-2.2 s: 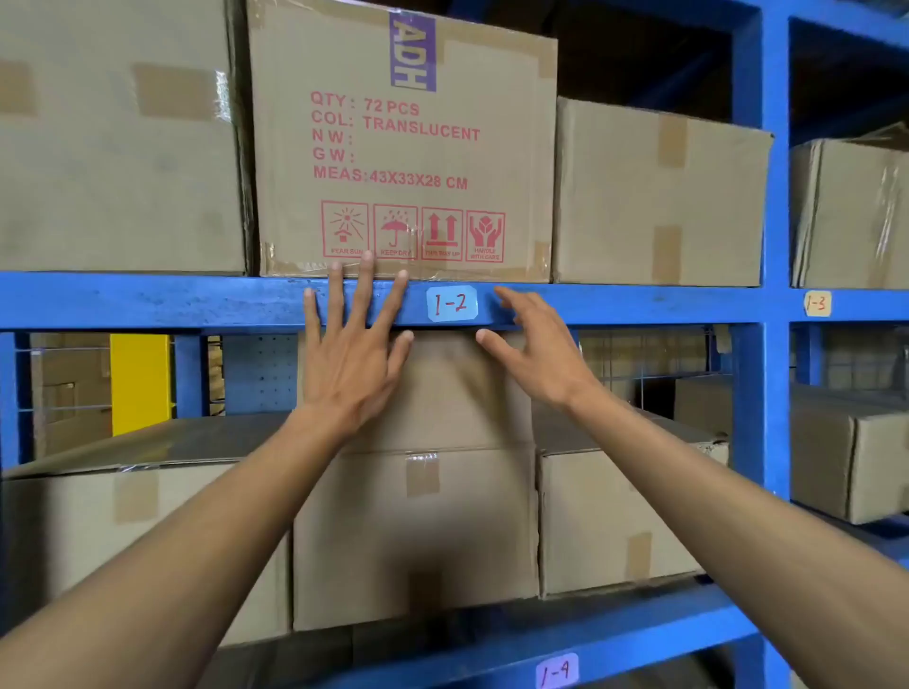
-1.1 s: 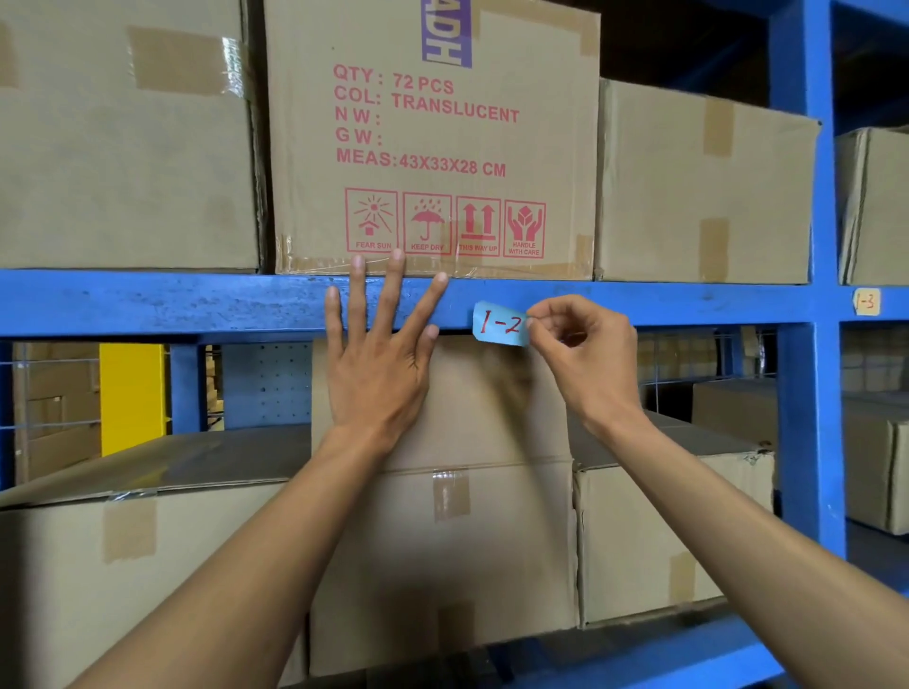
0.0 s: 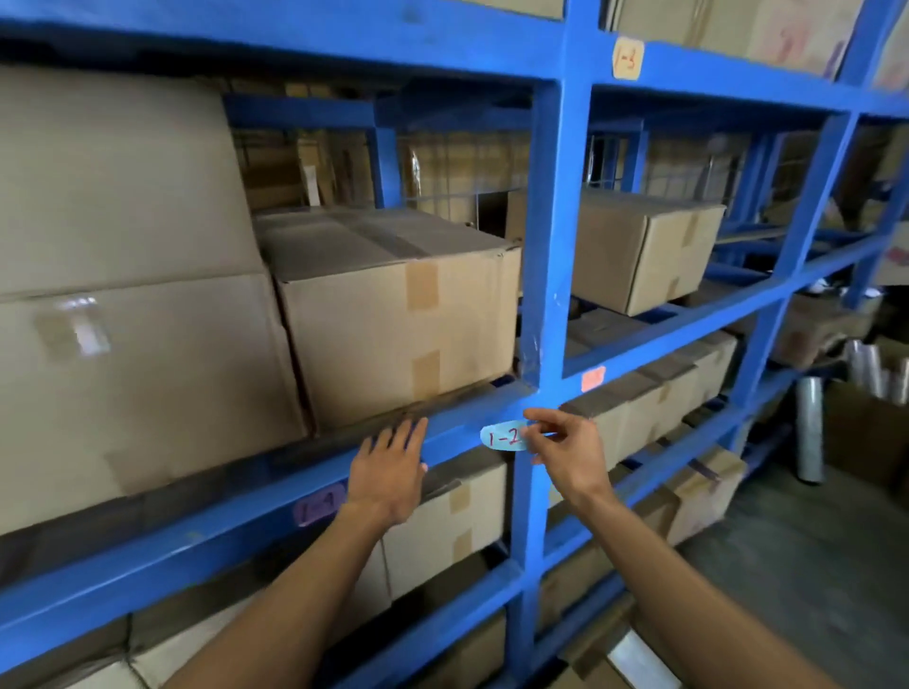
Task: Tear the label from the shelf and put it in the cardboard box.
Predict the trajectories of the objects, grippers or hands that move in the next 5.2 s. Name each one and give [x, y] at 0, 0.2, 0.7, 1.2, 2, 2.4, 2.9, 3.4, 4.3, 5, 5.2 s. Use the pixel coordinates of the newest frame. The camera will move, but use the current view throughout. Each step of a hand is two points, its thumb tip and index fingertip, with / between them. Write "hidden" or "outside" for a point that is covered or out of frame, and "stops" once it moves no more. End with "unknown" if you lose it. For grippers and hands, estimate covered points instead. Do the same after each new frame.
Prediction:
light blue "1-2" label: [506, 436] [515, 457] [572, 513] [656, 627] outside stops
left hand: [425, 458]/[421, 413] [424, 455]/[424, 412] [497, 507]/[511, 443] [588, 556]/[599, 524] [584, 566]/[582, 546] [585, 563]/[576, 554] [587, 565]/[585, 541] [617, 546]/[610, 519] [388, 514]/[392, 493] [280, 513]/[265, 479] [280, 510]/[266, 476]
right hand: [529, 429]/[524, 416] [539, 451]/[538, 446] [601, 501]/[600, 494] [679, 591]/[678, 584] [659, 648]/[662, 638] [652, 640]/[652, 633] [653, 621]/[649, 613] [647, 509]/[646, 507] [457, 477]/[452, 467] [336, 503]/[345, 488] [342, 499]/[348, 493]

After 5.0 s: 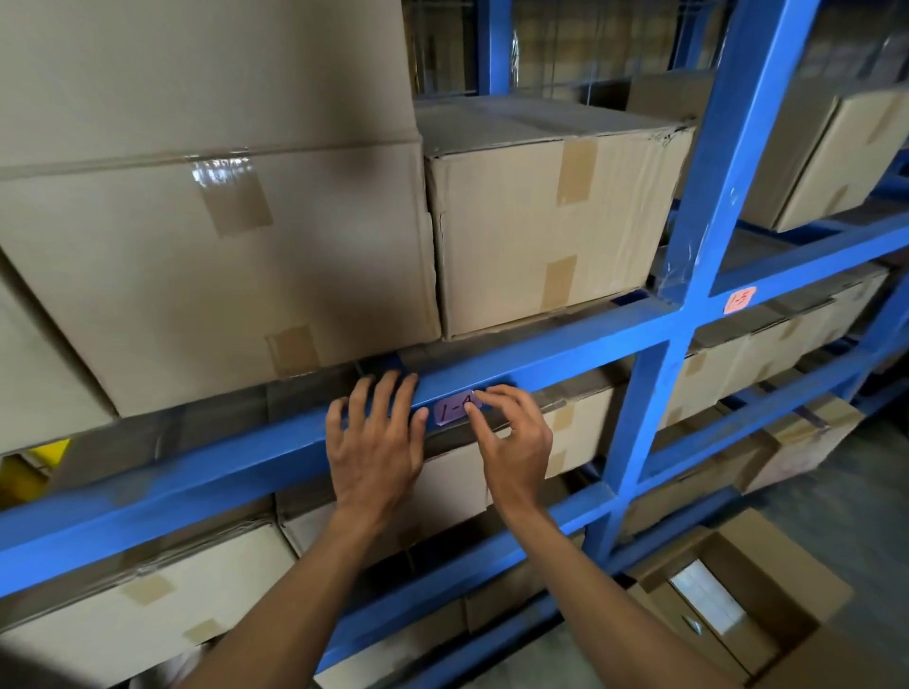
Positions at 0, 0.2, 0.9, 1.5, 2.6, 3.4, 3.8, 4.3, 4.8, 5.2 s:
purple "1-4" label: [453, 409] [453, 408] [541, 414] [747, 465] [769, 546] [759, 537] [765, 531] [762, 529] [754, 537] [754, 537]
left hand: [416, 409]/[399, 375] [418, 406]/[400, 372] [420, 402]/[409, 376] [656, 482]/[668, 449] [677, 498]/[680, 471] stops
right hand: [470, 404]/[479, 391] [477, 401]/[483, 396] [561, 419]/[565, 418] [756, 477]/[758, 470] [768, 588]/[766, 578] [759, 575]/[756, 575] [762, 578]/[755, 575] [758, 578]/[753, 580] [749, 573]/[752, 574] [751, 564]/[744, 560]

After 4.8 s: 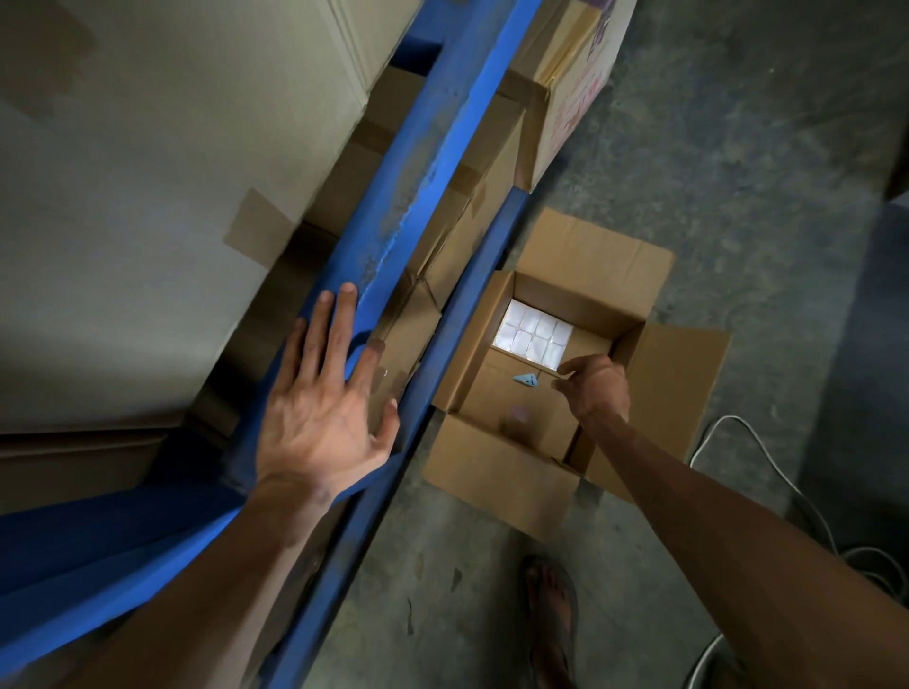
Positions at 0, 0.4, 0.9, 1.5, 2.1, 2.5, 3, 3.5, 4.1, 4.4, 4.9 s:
pink "1-5" label: hidden hidden hidden hidden hidden hidden hidden [595, 399] [558, 402] [541, 375] [481, 412]
left hand: [384, 399]/[363, 344] [395, 402]/[370, 336] [397, 466]/[375, 367] unknown
right hand: [555, 378]/[561, 370] [551, 389]/[540, 391] [485, 399]/[469, 389] unknown

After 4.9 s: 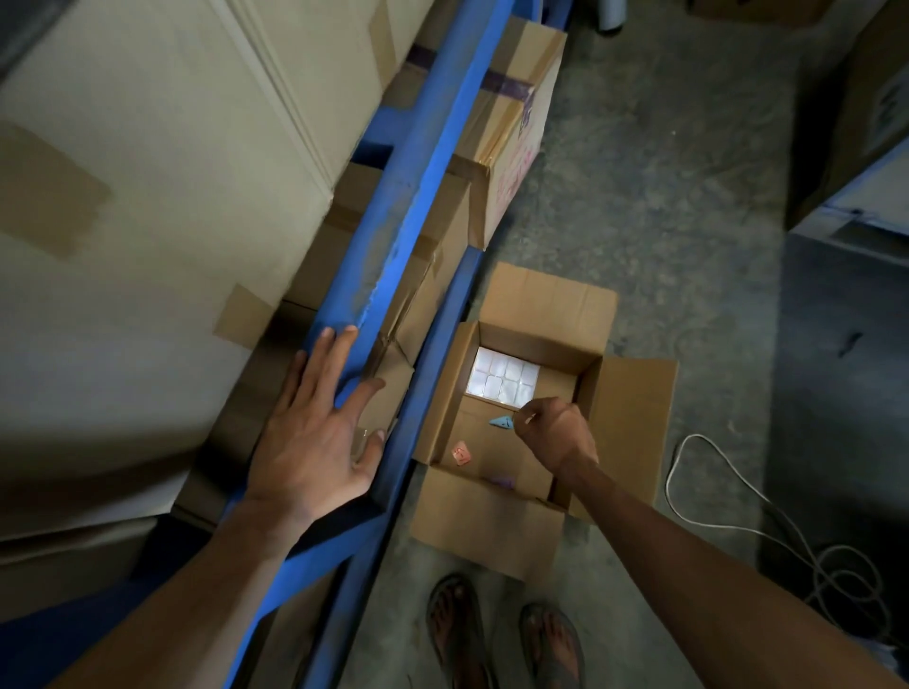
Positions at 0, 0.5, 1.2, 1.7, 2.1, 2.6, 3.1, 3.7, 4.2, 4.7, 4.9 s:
pale orange "1-3" label: hidden hidden hidden hidden hidden hidden hidden hidden hidden [632, 438] [583, 462]
left hand: [375, 434]/[370, 387] [412, 434]/[390, 336] unknown
right hand: [521, 416]/[517, 421] [490, 361]/[496, 326] unknown

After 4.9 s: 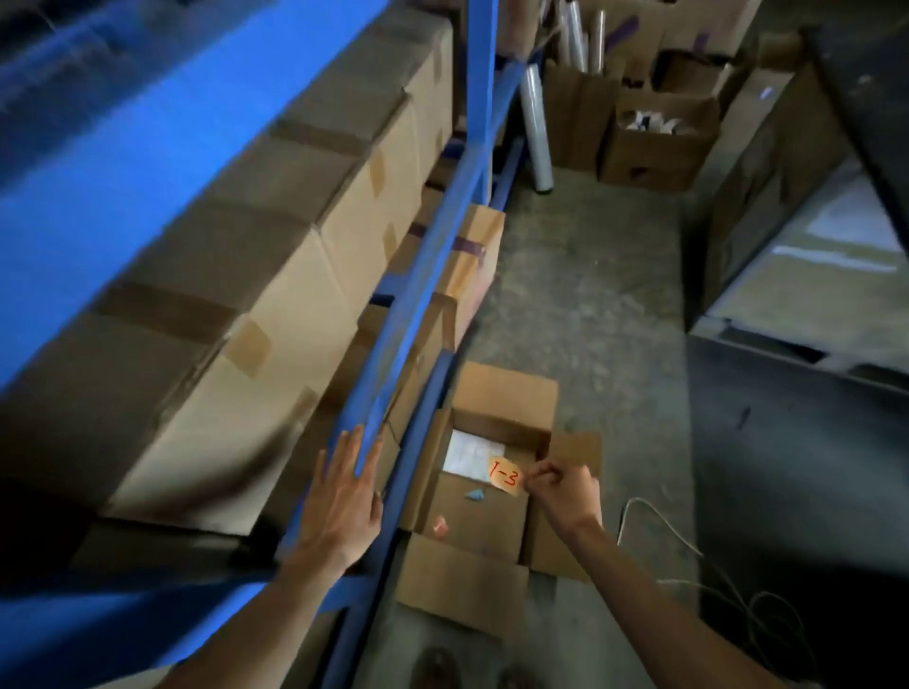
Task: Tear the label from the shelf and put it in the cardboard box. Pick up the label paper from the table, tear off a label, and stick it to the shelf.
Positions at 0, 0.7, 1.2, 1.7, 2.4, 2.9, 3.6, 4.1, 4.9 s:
pale orange "1-3" label: [504, 475] [477, 470] [497, 510] [497, 510] hidden hidden hidden hidden hidden
left hand: [379, 484]/[374, 427] [382, 488]/[380, 452] [382, 487]/[378, 453] [388, 487]/[380, 448] [571, 495]/[550, 424] outside unknown
right hand: [534, 477]/[521, 478] [495, 480]/[489, 480] [498, 478]/[497, 476] [503, 467]/[500, 467] [661, 468]/[683, 443] outside unknown

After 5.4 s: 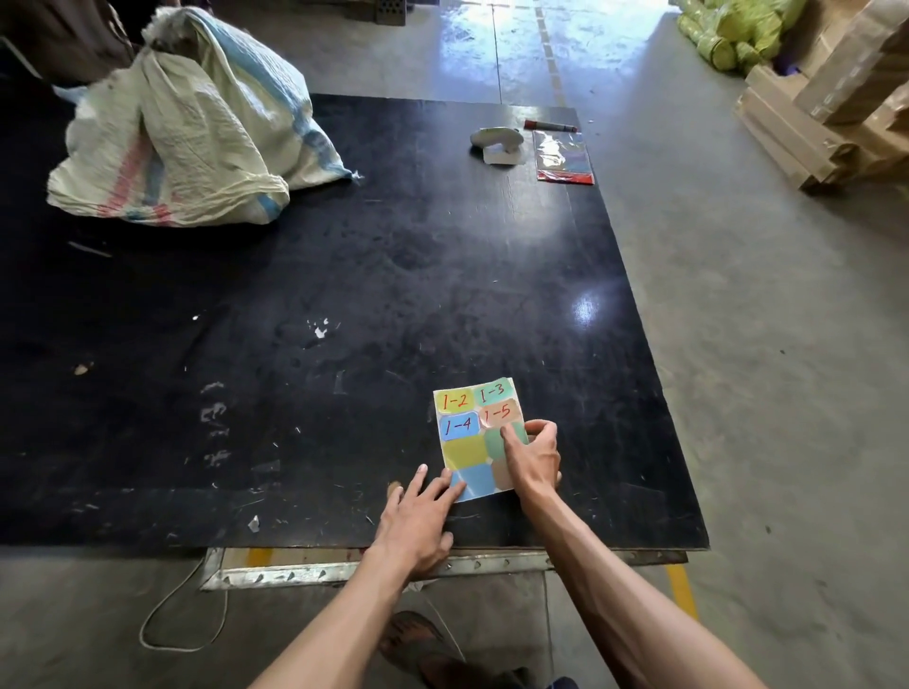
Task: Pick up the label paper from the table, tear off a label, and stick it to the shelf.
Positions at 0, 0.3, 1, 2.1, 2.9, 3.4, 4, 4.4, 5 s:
sheet of colored labels: [481, 439] [472, 431] [146, 458] hidden hidden hidden hidden hidden hidden
green "1-3" label: [494, 392] [476, 379] [108, 382] hidden hidden hidden hidden hidden hidden
left hand: [446, 528]/[461, 473] [447, 529]/[459, 474] [98, 462]/[103, 447] unknown
right hand: [507, 424]/[523, 432] [495, 397]/[494, 413] [153, 410]/[156, 426] unknown

